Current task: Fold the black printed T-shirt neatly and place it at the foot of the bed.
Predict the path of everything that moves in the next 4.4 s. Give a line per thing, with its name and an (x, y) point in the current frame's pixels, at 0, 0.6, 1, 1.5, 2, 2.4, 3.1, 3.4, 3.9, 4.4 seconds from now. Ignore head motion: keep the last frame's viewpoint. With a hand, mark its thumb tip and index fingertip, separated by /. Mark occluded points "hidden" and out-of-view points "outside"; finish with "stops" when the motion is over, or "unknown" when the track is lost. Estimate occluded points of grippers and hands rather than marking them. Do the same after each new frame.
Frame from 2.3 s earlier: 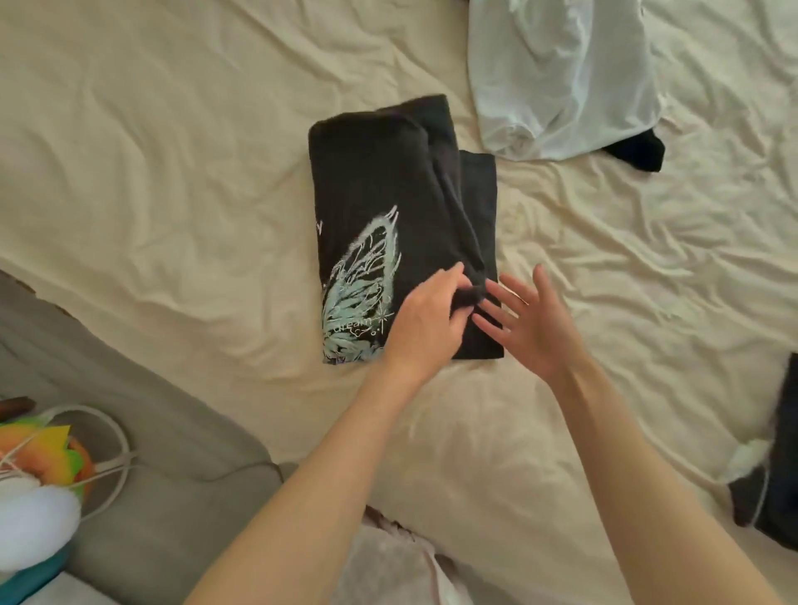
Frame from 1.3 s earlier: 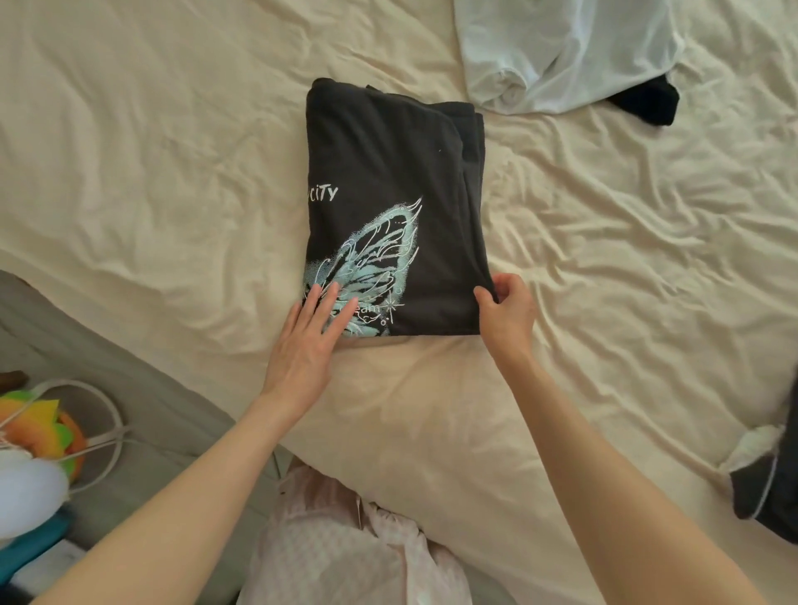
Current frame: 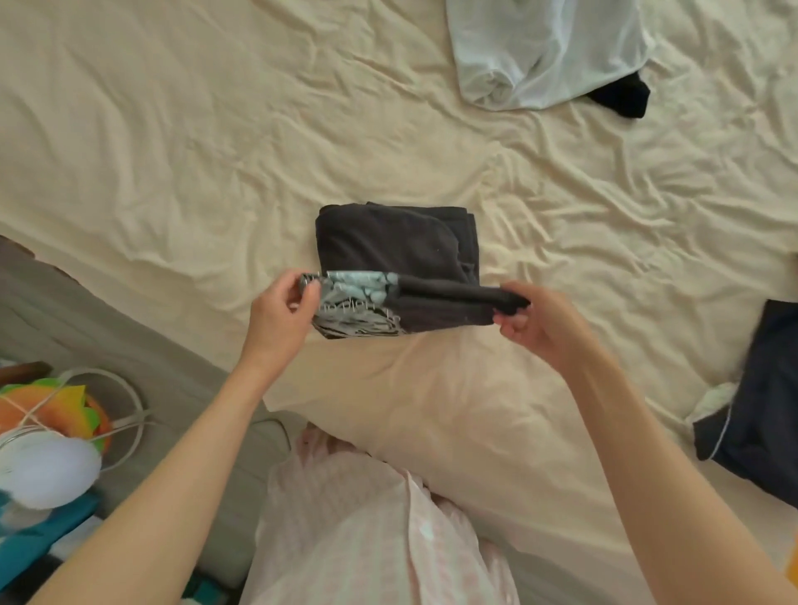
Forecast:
black T-shirt with butterfly print: (401, 274) (395, 256) (393, 266) (397, 262) (395, 263) (389, 285) (464, 488) outside outside outside
left hand: (315, 283)/(321, 286) (363, 246)/(358, 212) (374, 259)/(367, 224) (320, 250)/(300, 226) (332, 249)/(333, 245) (311, 268)/(310, 265) (380, 447)/(389, 447) outside outside outside
right hand: (500, 288)/(499, 293) (414, 245)/(418, 214) (405, 255)/(416, 220) (478, 225)/(485, 220) (460, 239)/(458, 250) (464, 267)/(457, 265) (605, 597)/(588, 559) outside outside outside

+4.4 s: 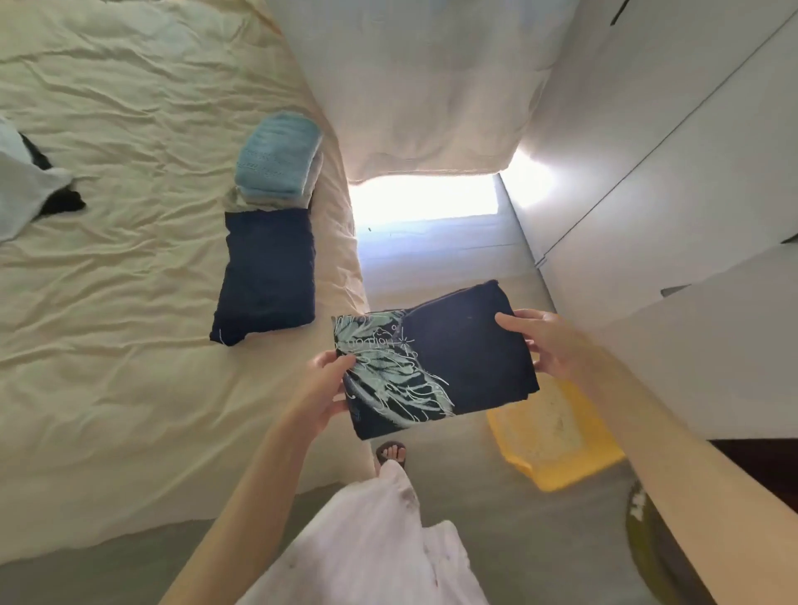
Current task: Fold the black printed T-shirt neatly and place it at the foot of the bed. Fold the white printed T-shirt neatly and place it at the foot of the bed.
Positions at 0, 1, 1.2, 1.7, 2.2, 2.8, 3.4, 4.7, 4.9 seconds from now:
black T-shirt with butterfly print: (435, 359) (295, 251) (270, 255) (268, 266) stops
left hand: (356, 359)/(354, 356) (257, 290)/(257, 288) (239, 295)/(239, 297) (241, 313)/(227, 325) (239, 445)/(184, 469) outside outside unknown
right hand: (493, 317)/(492, 317) (297, 192)/(291, 194) (260, 198)/(256, 202) (256, 212)/(245, 205) (219, 298)/(150, 286) outside outside outside outside

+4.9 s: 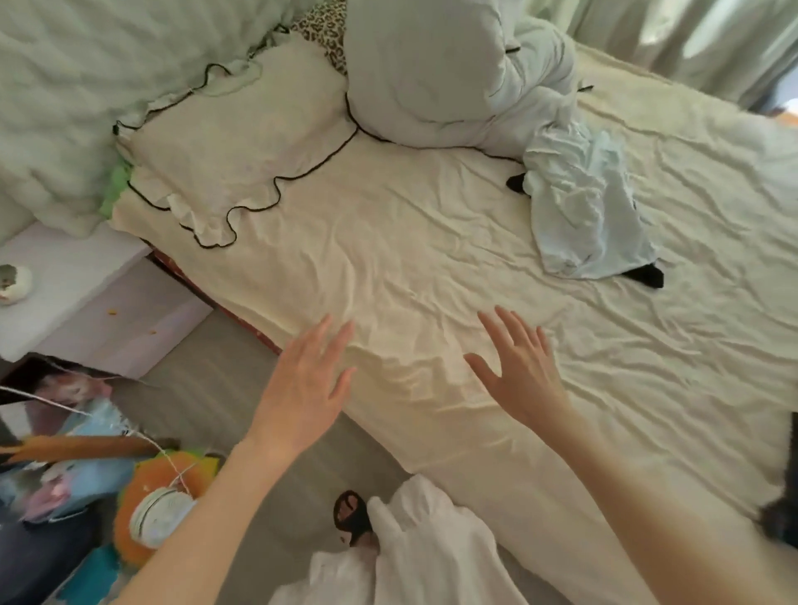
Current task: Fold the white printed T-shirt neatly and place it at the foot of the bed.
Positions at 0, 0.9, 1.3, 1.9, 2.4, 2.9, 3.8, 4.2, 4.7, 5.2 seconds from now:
white T-shirt with bear print: (586, 210) (592, 229) (562, 227) (506, 300) (491, 333) (534, 268) (511, 210) (498, 249) (561, 252) (568, 234)
left hand: (353, 368)/(349, 316) (460, 324)/(465, 300) (478, 306)/(475, 306) (478, 356)/(472, 364) (489, 370)/(468, 383) (571, 204)/(577, 153) (536, 38)/(527, 58) (633, 12)/(614, 43) (556, 61)/(555, 42) outside
right hand: (468, 354)/(482, 309) (554, 266)/(558, 263) (508, 294)/(505, 295) (506, 338)/(503, 345) (526, 297)/(530, 317) (638, 147)/(636, 174) (702, 31)/(687, 32) (619, 97)/(604, 126) outside outside

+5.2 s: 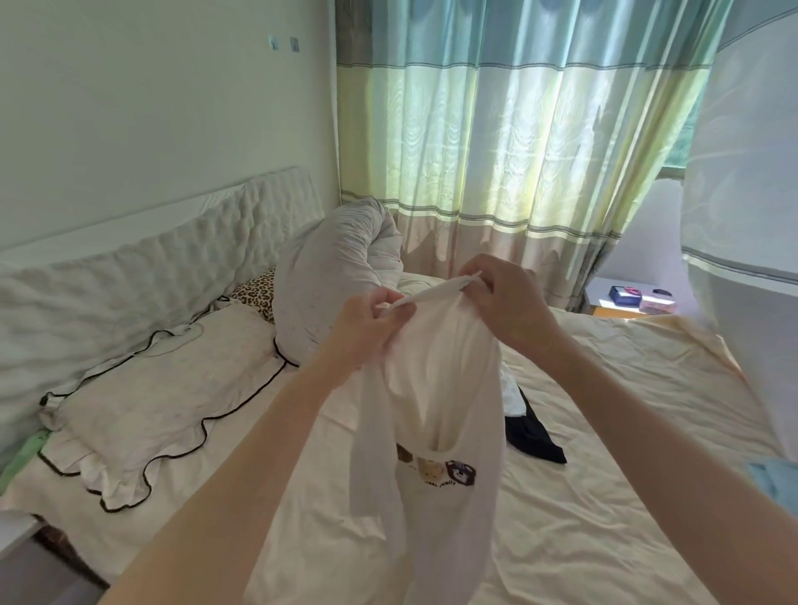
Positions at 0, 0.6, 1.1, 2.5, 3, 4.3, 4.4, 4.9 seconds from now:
white T-shirt with bear print: (434, 449) (412, 455) (413, 452) (394, 497) (403, 511) (378, 501) (379, 513) (384, 521)
left hand: (411, 303)/(410, 310) (314, 318)/(327, 309) (306, 332)/(317, 329) (293, 336)/(293, 343) (265, 356)/(260, 372) (329, 396)/(318, 399) (326, 417)/(319, 404) (287, 473)/(272, 473)
right hand: (470, 277)/(455, 281) (519, 293)/(508, 289) (520, 301)/(507, 302) (497, 355)/(519, 368) (526, 337)/(558, 379) (416, 385)/(421, 397) (413, 405)/(418, 400) (354, 517)/(357, 491)

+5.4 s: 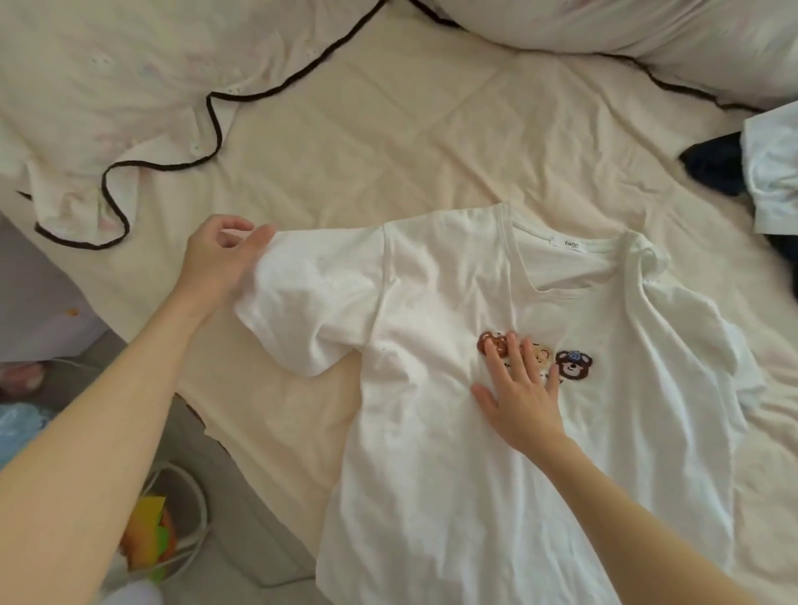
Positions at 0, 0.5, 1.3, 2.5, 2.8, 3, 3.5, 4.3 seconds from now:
white T-shirt with bear print: (530, 430) (533, 437) (513, 452) (521, 517) (530, 555) (541, 576) (533, 571) (535, 558)
left hand: (271, 226)/(259, 227) (282, 344)/(286, 337) (337, 484)/(333, 504) outside outside outside outside outside
right hand: (476, 382)/(490, 337) (434, 441)/(453, 392) (472, 527)/(475, 477) outside outside outside outside outside

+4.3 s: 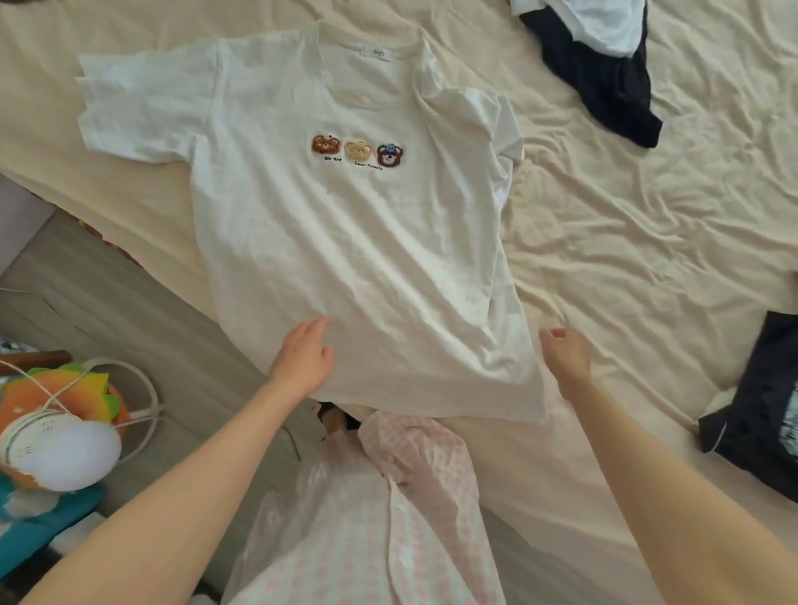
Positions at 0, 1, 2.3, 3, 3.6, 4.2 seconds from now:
white T-shirt with bear print: (355, 237) (369, 215) (375, 213) (385, 184) (366, 215) (369, 231)
left hand: (325, 342)/(322, 313) (407, 303)/(408, 265) (406, 124)/(397, 114) (490, 92)/(480, 82) (356, 150)/(353, 136) (105, 122)/(121, 137)
right hand: (545, 331)/(541, 340) (544, 193)/(546, 187) (500, 203)/(495, 218) (503, 201)/(499, 200) (468, 227)/(485, 218) (243, 215)/(249, 183)

